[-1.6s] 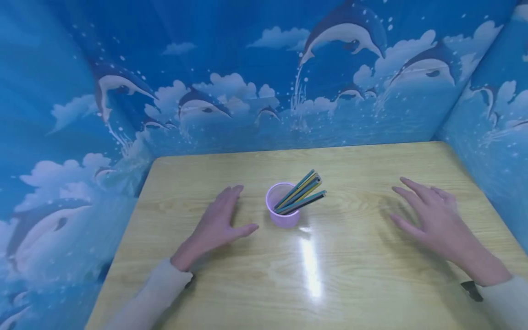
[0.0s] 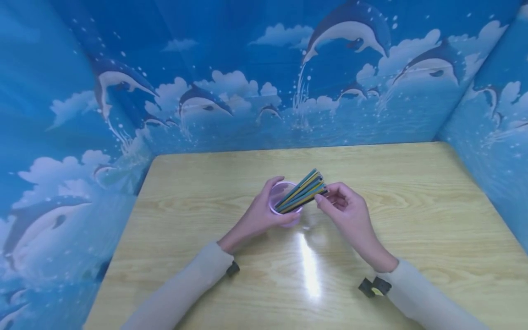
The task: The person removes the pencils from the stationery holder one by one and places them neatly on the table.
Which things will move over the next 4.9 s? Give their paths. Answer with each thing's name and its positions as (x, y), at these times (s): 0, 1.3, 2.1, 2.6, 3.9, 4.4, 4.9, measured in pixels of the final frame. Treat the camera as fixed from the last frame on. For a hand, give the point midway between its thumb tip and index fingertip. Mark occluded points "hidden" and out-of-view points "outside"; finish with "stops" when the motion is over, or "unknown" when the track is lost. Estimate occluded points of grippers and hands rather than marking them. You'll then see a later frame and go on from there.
black pencil: (305, 201) (334, 186) (350, 192) (339, 206) (334, 216) (340, 227) (340, 227)
right hand: (318, 197) (360, 171) (368, 160) (342, 174) (328, 190) stops

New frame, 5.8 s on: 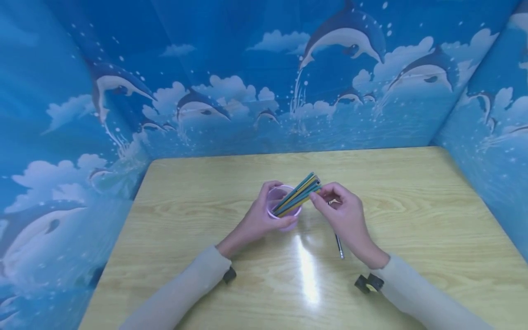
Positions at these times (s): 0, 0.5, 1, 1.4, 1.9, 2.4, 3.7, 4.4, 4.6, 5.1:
yellow pencil: (299, 204) (299, 204) (311, 196) (328, 188) (347, 190) (349, 203) (353, 223) (348, 224) stops
right hand: (313, 197) (313, 194) (331, 182) (352, 170) (366, 158) (353, 165) (342, 191) (338, 193) (339, 193) (345, 189)

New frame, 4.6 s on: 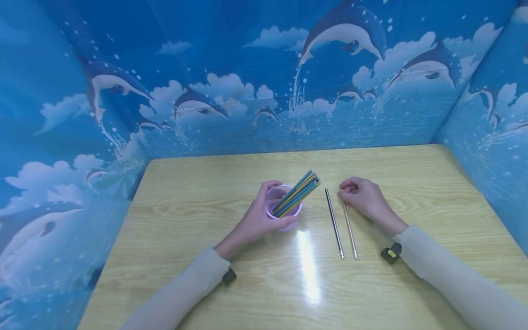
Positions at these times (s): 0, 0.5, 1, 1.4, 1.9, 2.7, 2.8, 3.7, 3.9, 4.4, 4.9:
yellow pencil: hidden hidden hidden (300, 199) (300, 199) (300, 201) (301, 201) (317, 198) (322, 193) (338, 190) (353, 198)
right hand: (340, 192) (345, 188) (350, 178) (337, 183) (321, 187) (319, 190) (321, 191) (339, 185) (342, 181) (363, 169) (367, 167)

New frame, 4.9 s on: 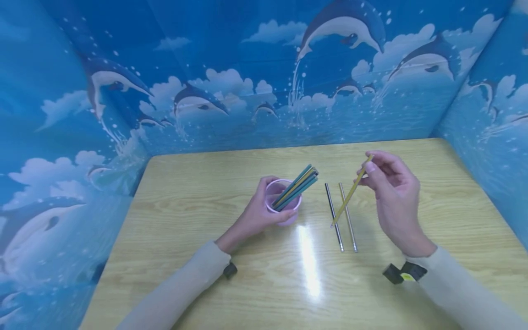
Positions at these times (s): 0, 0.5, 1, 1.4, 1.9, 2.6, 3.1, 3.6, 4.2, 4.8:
yellow pencil: (351, 191) (363, 201) (367, 209) (366, 213) (366, 217) stops
right hand: (366, 160) (364, 165) (361, 174) (359, 179) (355, 186) (353, 185) (355, 177) (343, 178) (320, 184) (311, 185)

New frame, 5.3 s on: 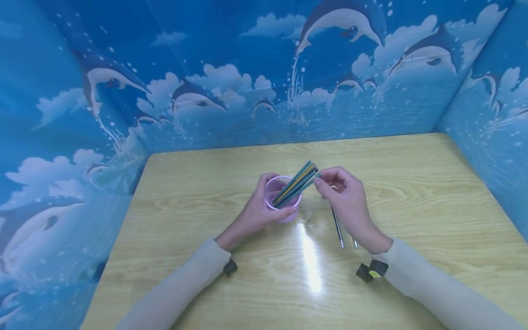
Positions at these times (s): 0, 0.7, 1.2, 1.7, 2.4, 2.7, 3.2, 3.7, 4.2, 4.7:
teal pencil: (300, 190) (313, 185) (339, 172) (363, 177) (378, 197) (382, 204) (381, 209) (379, 212) (376, 212) (373, 209)
right hand: (316, 179) (334, 169) (365, 152) (384, 145) (376, 159) (374, 168) (370, 177) (367, 181) (363, 181) (366, 177)

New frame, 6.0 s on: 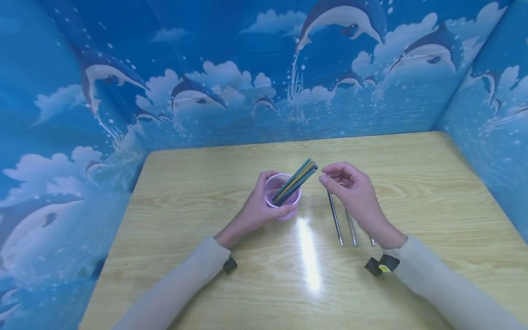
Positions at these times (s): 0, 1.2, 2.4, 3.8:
dark blue pencil: hidden (301, 187) (340, 174) (388, 197)
right hand: (322, 175) (315, 176) (363, 155) (388, 157)

